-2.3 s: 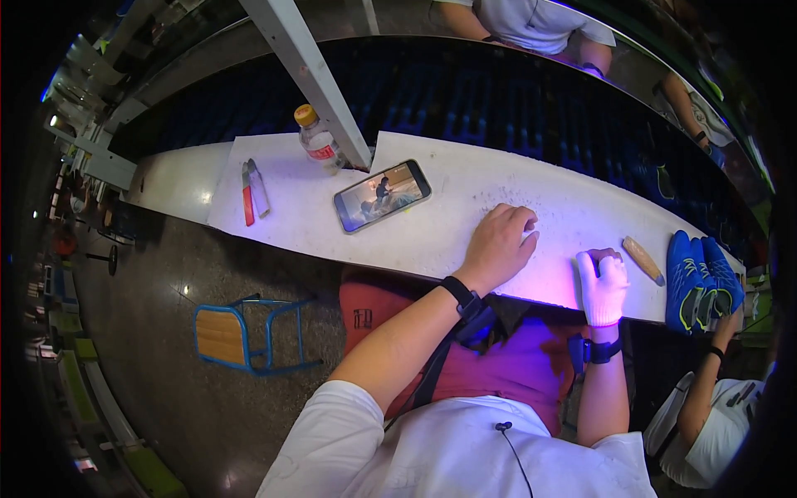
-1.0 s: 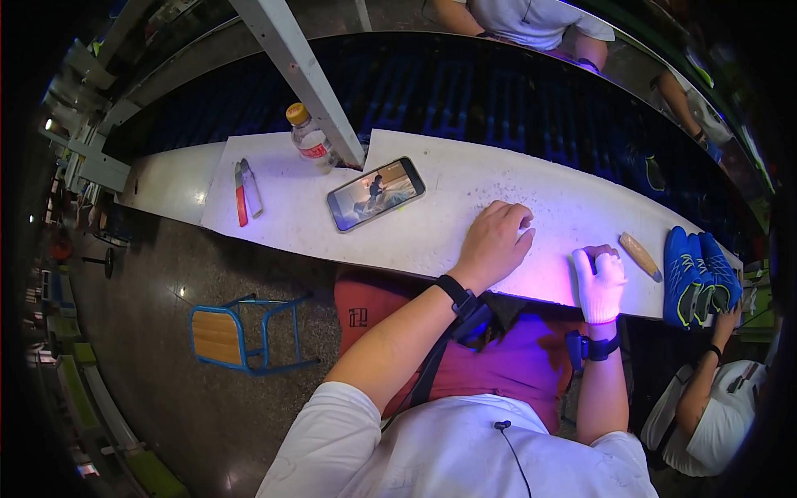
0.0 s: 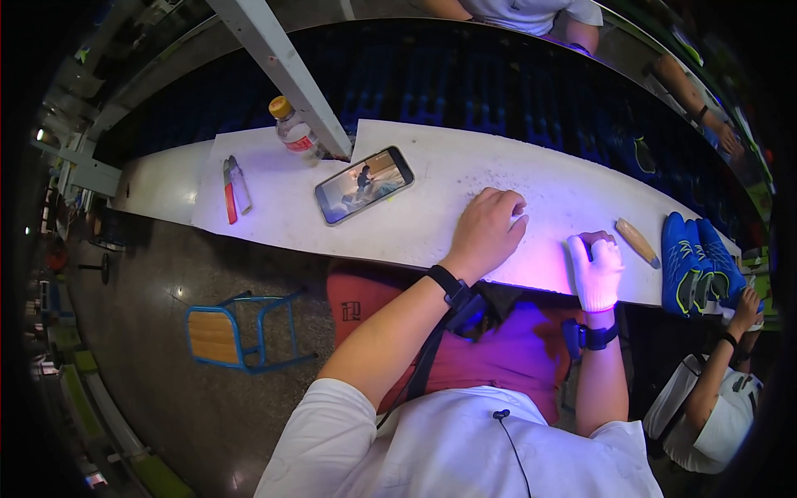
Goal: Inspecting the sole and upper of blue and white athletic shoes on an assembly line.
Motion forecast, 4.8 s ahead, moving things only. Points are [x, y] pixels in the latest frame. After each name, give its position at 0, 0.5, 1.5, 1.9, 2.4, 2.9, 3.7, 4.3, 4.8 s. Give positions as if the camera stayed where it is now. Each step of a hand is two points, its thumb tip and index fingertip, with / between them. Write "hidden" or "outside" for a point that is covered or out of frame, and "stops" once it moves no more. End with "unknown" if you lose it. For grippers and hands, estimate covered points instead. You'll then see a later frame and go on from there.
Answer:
right hand: [575, 240]/[582, 244] [575, 240]/[582, 244] [574, 242]/[581, 245] [575, 242]/[582, 246] [576, 243]/[582, 245] [575, 243]/[582, 246] [573, 242]/[581, 246] [575, 242]/[582, 245] [508, 310]/[510, 293]

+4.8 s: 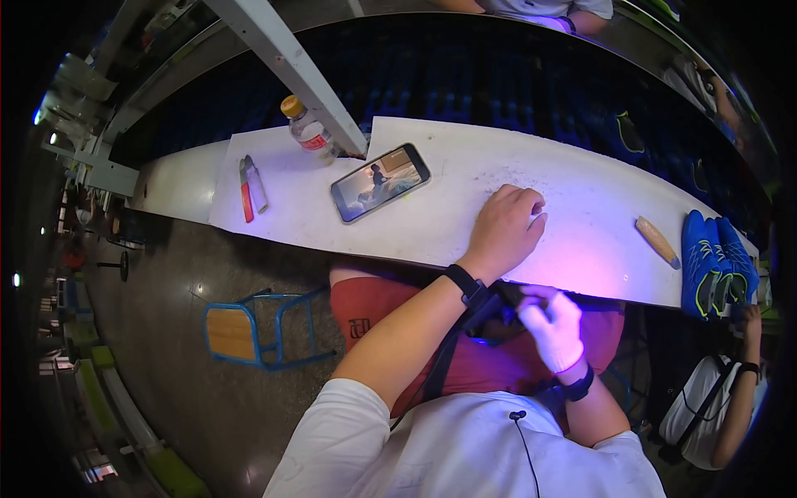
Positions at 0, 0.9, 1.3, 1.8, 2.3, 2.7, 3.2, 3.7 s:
right hand: [526, 311]/[528, 293] [474, 310]/[480, 297] [474, 314]/[480, 302] [465, 312]/[476, 301] [465, 309]/[481, 301] [470, 302]/[481, 298] [509, 308]/[519, 286] [622, 233]/[619, 234]

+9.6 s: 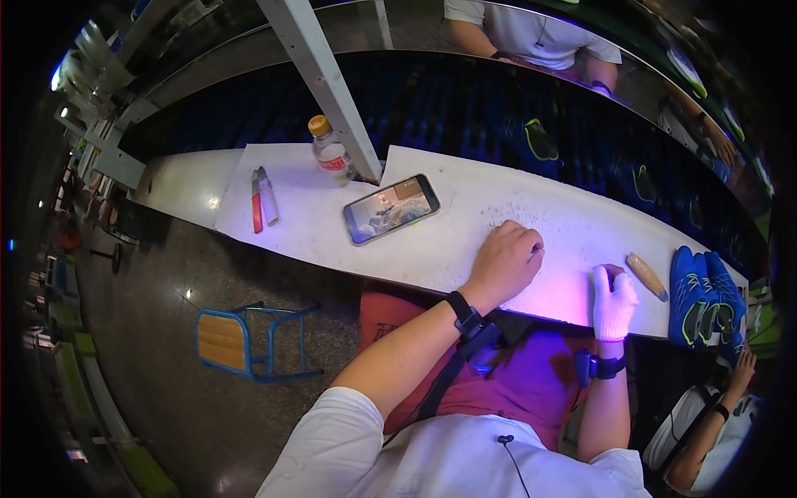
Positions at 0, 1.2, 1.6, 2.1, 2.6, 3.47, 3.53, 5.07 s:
blue shoe upper: [533, 139] [533, 139] [533, 139] [507, 128] [566, 208] [533, 240] [547, 245] [599, 318]
white and green shoe sole: [686, 71] outside outside [575, 6] [564, 2] [618, 317] [615, 320] [556, 377]
left hand: [539, 253]/[536, 250] [540, 249]/[538, 246] [530, 243]/[528, 232] [531, 142]/[483, 124] [525, 208]/[529, 201] [562, 243]/[541, 225] [571, 245]/[552, 225] [539, 390]/[513, 366]
right hand: [601, 271]/[605, 269] outside [609, 24]/[616, 24] [626, 31]/[627, 26] [620, 31]/[617, 26] [668, 323]/[660, 311] [668, 338]/[656, 320] [537, 392]/[576, 365]

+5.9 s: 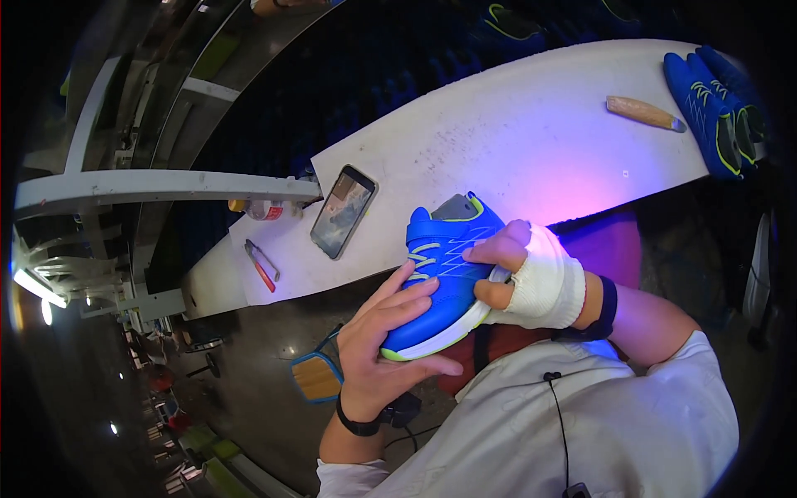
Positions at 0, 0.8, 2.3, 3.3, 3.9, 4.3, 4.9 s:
blue shoe upper: [442, 274] [432, 277] [541, 232] [464, 206] [457, 177] [440, 187] [590, 255]
white and green shoe sole: [448, 334] [452, 314] [590, 297] [515, 195] [516, 146] [471, 159] [610, 231]
left hand: [457, 364]/[424, 307] [453, 328]/[398, 267] [572, 290]/[543, 269] [509, 245]/[470, 132] [483, 221]/[441, 157] [481, 201]/[423, 173] [580, 265]/[554, 222]
right hand: [483, 304]/[482, 289] [468, 293]/[468, 286] [586, 321]/[609, 271] [520, 222]/[499, 122] [501, 80]/[484, 86] [426, 121]/[417, 128] [611, 262]/[554, 174]

